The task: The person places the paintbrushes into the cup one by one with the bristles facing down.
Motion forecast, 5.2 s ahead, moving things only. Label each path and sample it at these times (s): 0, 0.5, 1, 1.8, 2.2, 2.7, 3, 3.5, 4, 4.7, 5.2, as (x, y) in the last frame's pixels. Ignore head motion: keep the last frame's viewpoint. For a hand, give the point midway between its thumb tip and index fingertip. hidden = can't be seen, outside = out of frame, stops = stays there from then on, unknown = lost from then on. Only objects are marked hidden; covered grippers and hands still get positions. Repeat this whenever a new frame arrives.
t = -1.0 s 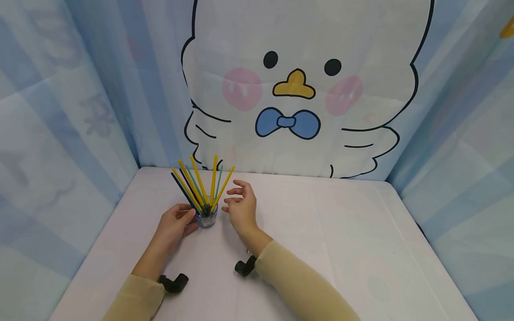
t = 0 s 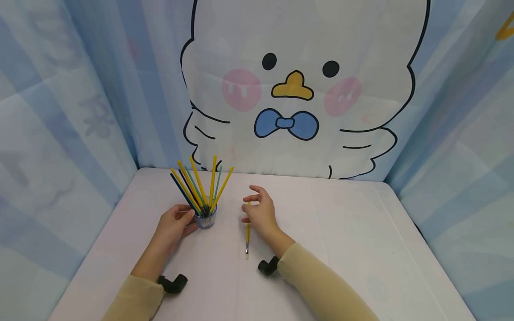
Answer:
yellow paintbrush: (248, 229) (248, 229) (248, 229) (247, 228) (250, 226) (250, 223) (246, 217) (239, 204) (235, 191) (224, 197) (220, 201)
right hand: (247, 195) (252, 200) (250, 206) (251, 211) (252, 209) (253, 205) (253, 198) (250, 187) (249, 179) (233, 187) (229, 191)

